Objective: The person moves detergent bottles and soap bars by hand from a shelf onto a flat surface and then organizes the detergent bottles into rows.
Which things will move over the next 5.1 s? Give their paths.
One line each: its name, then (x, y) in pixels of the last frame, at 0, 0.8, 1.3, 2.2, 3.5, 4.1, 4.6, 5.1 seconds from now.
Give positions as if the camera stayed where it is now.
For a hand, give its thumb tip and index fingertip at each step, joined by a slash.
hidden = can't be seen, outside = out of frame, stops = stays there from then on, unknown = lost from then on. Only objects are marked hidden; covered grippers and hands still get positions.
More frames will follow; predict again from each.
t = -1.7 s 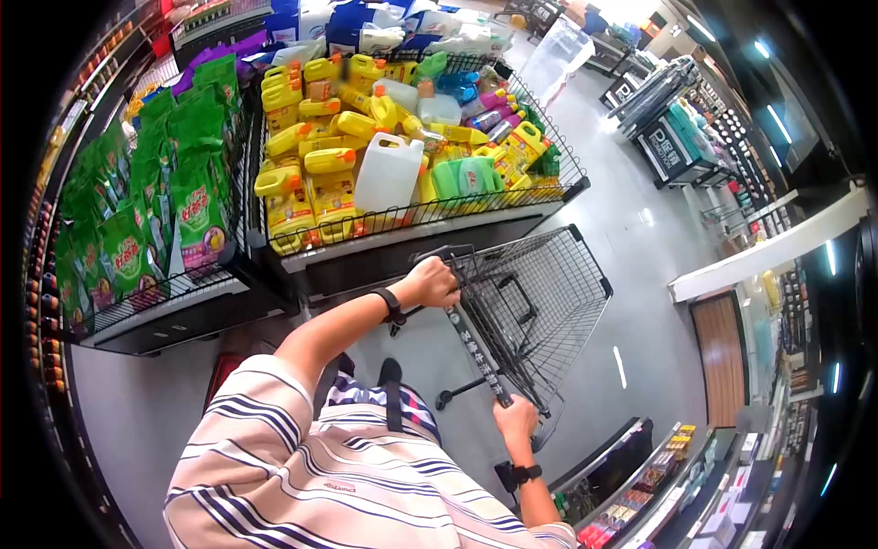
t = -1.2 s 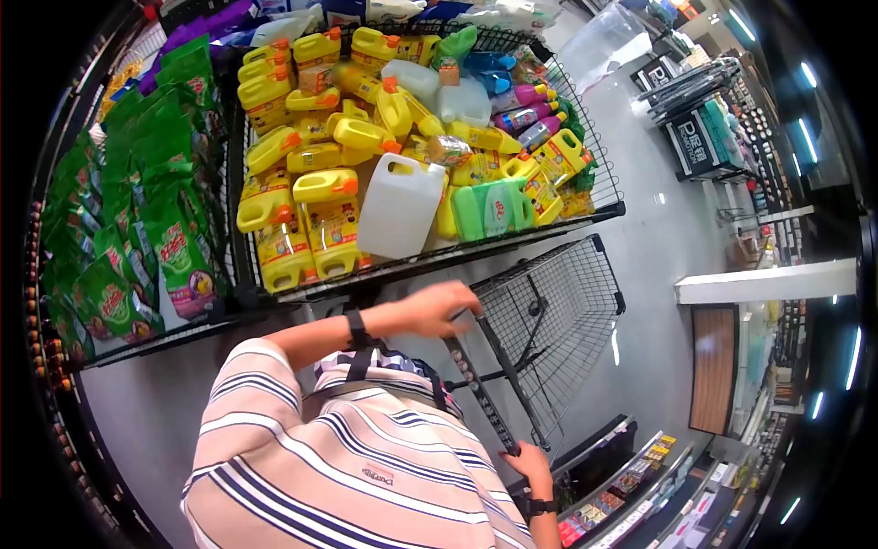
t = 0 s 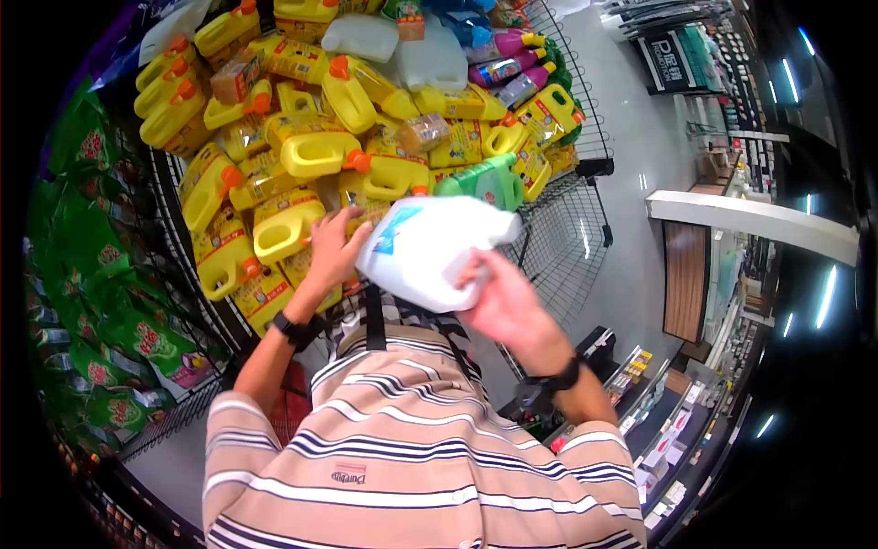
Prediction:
wire shopping cart: (549, 261) (596, 292) (602, 274) (563, 303) (559, 297) (581, 258) stops
large white detergent jug: (436, 250) (554, 267) (507, 275) (546, 307) stops
green detergent jug: (483, 184) (483, 184) (483, 184) (483, 184) (483, 184) (478, 195) (475, 197) (601, 202)
left hand: (365, 220)/(358, 209) (527, 307)/(529, 287) (525, 288)/(521, 279) (550, 323)/(527, 323) (452, 255)/(443, 238) (458, 196)/(435, 192) (460, 192)/(433, 184) (582, 161)/(571, 166)
right hand: (483, 244)/(477, 255) (576, 274)/(578, 273) (524, 296)/(526, 286) (606, 389)/(610, 376) (563, 402)/(561, 408) (545, 212)/(545, 206) (512, 163)/(512, 178) (648, 222)/(639, 221)

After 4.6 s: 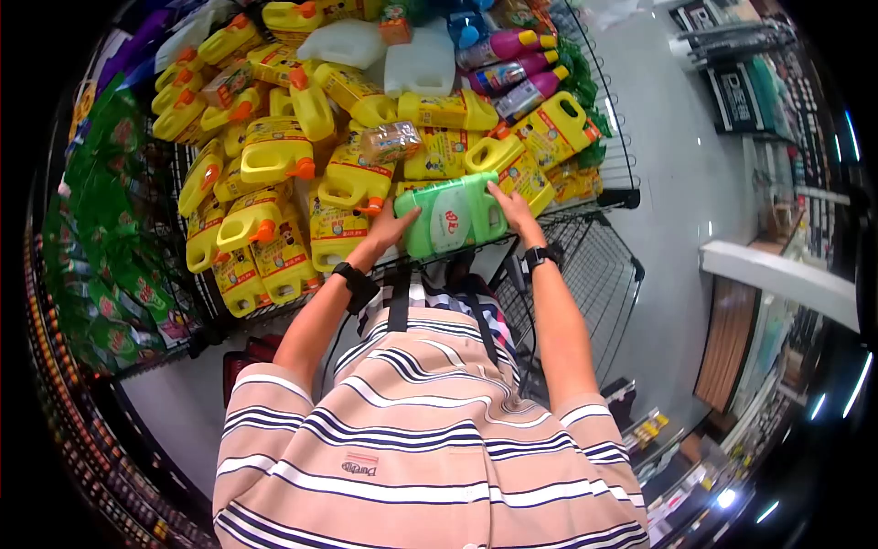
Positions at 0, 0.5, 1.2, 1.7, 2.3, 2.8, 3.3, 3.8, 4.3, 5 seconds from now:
green detergent jug: (450, 215) (581, 238) (537, 325) hidden hidden hidden hidden hidden hidden hidden
yellow detergent bottle with orange cap: (277, 151) (277, 151) (277, 151) (277, 151) (277, 151) (277, 151) (277, 151) (277, 151) (274, 147) (337, 226)
left hand: (418, 208)/(400, 197) (549, 181)/(549, 188) (570, 242)/(567, 240) (505, 229)/(503, 220) (346, 255)/(341, 245) (337, 254)/(328, 240) (307, 318)/(292, 305) (201, 301)/(194, 288) (254, 244)/(244, 237) (261, 217)/(284, 206)
right hand: (491, 181)/(499, 199) (625, 274)/(617, 271) (541, 329)/(539, 330) (564, 286)/(560, 295) (537, 214)/(562, 218) (475, 209)/(486, 189) (430, 226)/(427, 205) (278, 245)/(285, 218) (253, 187)/(267, 169) (292, 278)/(307, 256)

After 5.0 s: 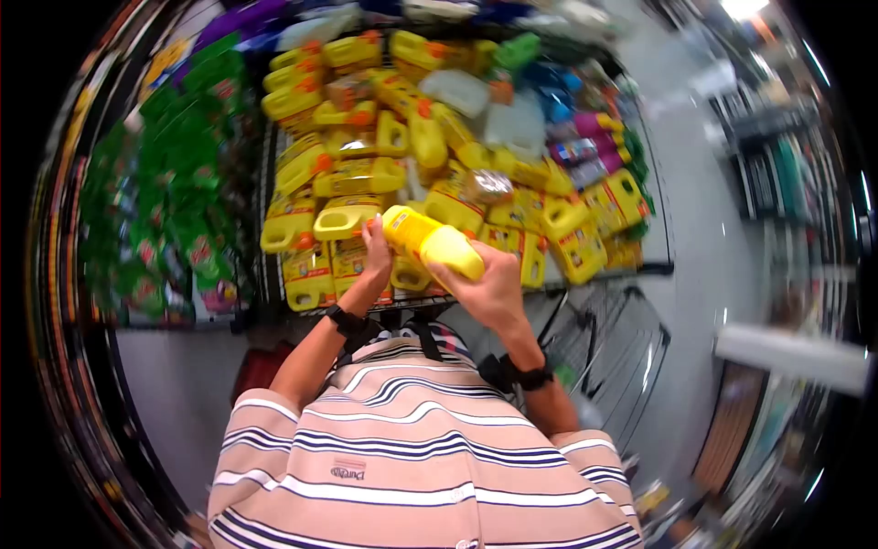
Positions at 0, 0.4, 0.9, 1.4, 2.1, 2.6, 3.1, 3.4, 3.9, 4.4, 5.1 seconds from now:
wire shopping cart: (597, 364) (597, 364) (597, 364) (597, 364) (586, 380) (579, 388) (565, 432) (536, 447) (486, 462) (510, 410) (510, 410)
yellow detergent bottle with orange cap: (432, 244) (522, 375) (591, 414) (544, 376) (560, 382) stops
left hand: (371, 214)/(390, 213) (539, 315)/(545, 336) (604, 382)/(609, 371) (562, 390)/(581, 375) (507, 372)/(505, 357) (325, 385)/(319, 382) (343, 415)/(348, 413) (336, 433)/(335, 430) (311, 447)/(314, 450) (309, 364)/(310, 356) (336, 295)/(336, 288)
right hand: (440, 258)/(451, 245) (547, 391)/(553, 395) (628, 408)/(622, 411) (582, 367)/(582, 361) (555, 378)/(556, 379) (557, 378)/(557, 376) (537, 414)/(539, 413) (516, 440)/(516, 437) (479, 463)/(482, 464) (447, 415)/(460, 404) (336, 303)/(346, 298)

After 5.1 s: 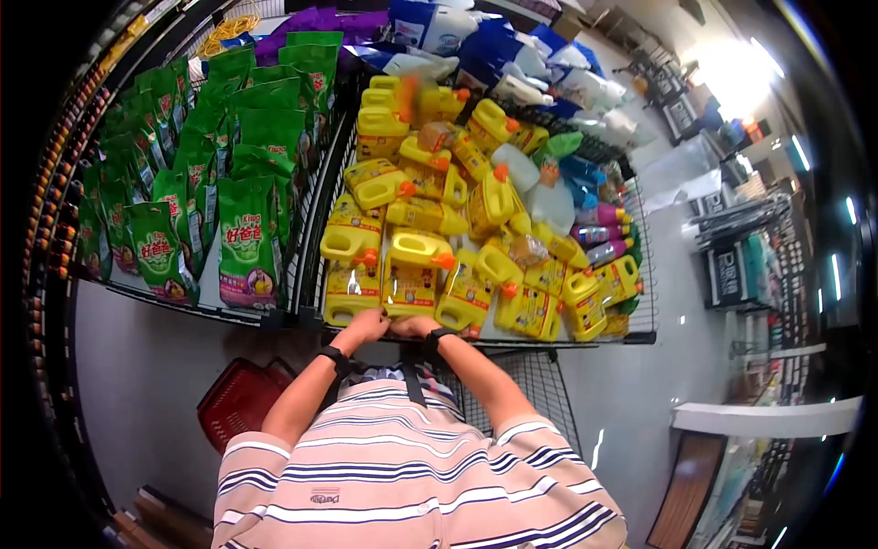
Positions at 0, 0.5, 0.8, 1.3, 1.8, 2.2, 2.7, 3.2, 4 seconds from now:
yellow detergent bottle with orange cap: (420, 250) (416, 292) (482, 347) (515, 430) (476, 420) stops
yellow detergent bottle with orange cap: (410, 290) (410, 290) (410, 290) (410, 290) (410, 290) (410, 290) (408, 279) (410, 276) (492, 351)
left hand: (387, 317)/(383, 312) (382, 282)/(394, 291) (462, 285)/(470, 304) (523, 402)/(522, 415) (488, 405)/(491, 398) (501, 333)/(494, 333) (369, 319)/(366, 320) (381, 310)/(373, 299) (473, 290)/(477, 298)
right hand: (384, 325)/(388, 323) (387, 278)/(414, 286) (494, 346)/(496, 354) (531, 412)/(530, 425) (469, 409)/(477, 412) (506, 372)/(508, 382) (385, 313)/(392, 311) (382, 326)/(390, 320) (491, 382)/(502, 384)

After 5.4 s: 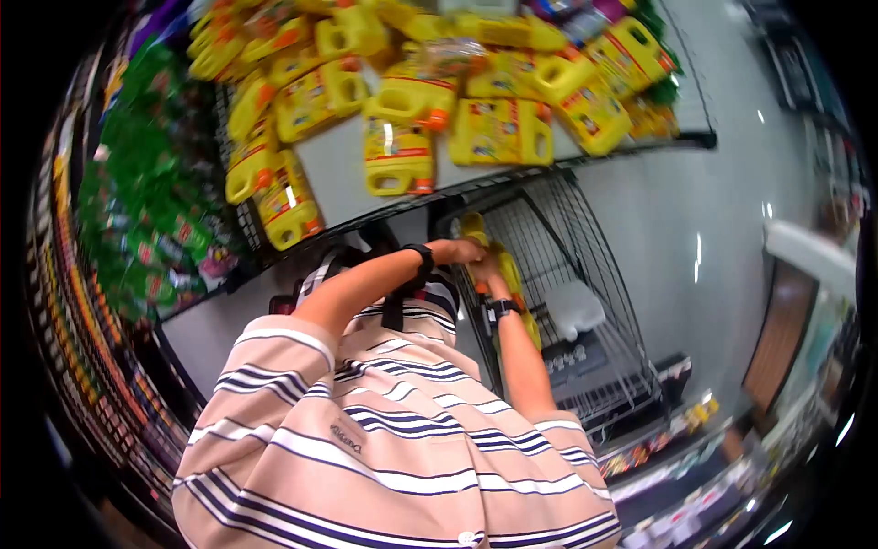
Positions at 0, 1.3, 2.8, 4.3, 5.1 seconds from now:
yellow detergent bottle with orange cap: (251, 167) (251, 170) (551, 275) hidden hidden
left hand: (484, 257)/(482, 255) (230, 236)/(244, 228) (549, 258)/(555, 270) (267, 171)/(267, 167) (254, 191)/(250, 188)
right hand: (463, 252)/(469, 242) (239, 211)/(242, 191) (541, 298)/(555, 298) (278, 239)/(276, 229) (291, 248)/(300, 240)

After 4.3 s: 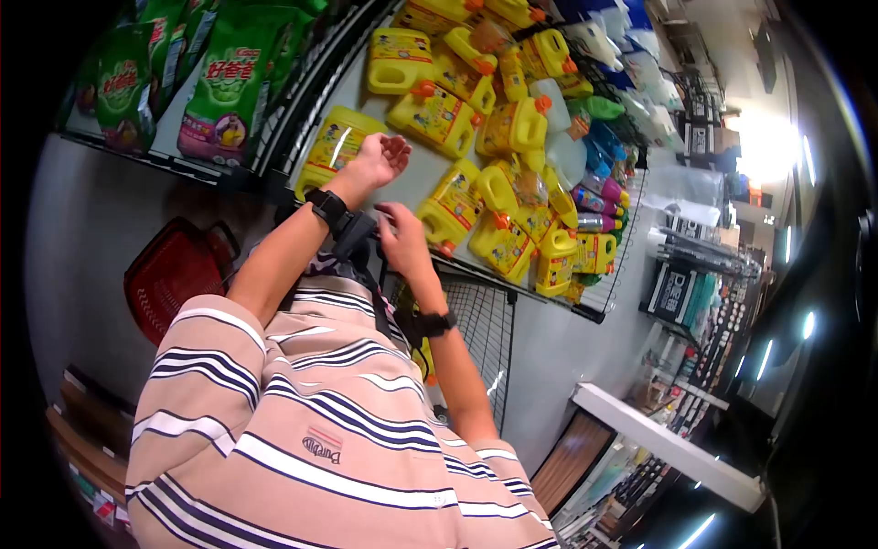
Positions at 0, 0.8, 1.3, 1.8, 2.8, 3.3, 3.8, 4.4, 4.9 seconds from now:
yellow detergent bottle with orange cap: (338, 151) (343, 144) (351, 149) (392, 176) (482, 399) (495, 358) (442, 316) (446, 322) (446, 322)
left hand: (384, 132)/(395, 133) (339, 125)/(347, 121) (328, 127)/(339, 127) (362, 137)/(399, 143) (483, 321)/(472, 326) (465, 281)/(455, 283) (451, 283)/(446, 290) (484, 262)/(488, 276) (466, 188)/(474, 200)
right hand: (387, 211)/(386, 199) (324, 209)/(334, 209) (309, 206)/(314, 200) (374, 157)/(399, 160) (500, 397)/(482, 401) (510, 343)/(493, 353) (449, 297)/(432, 307) (503, 300)/(504, 298) (469, 185)/(477, 186)

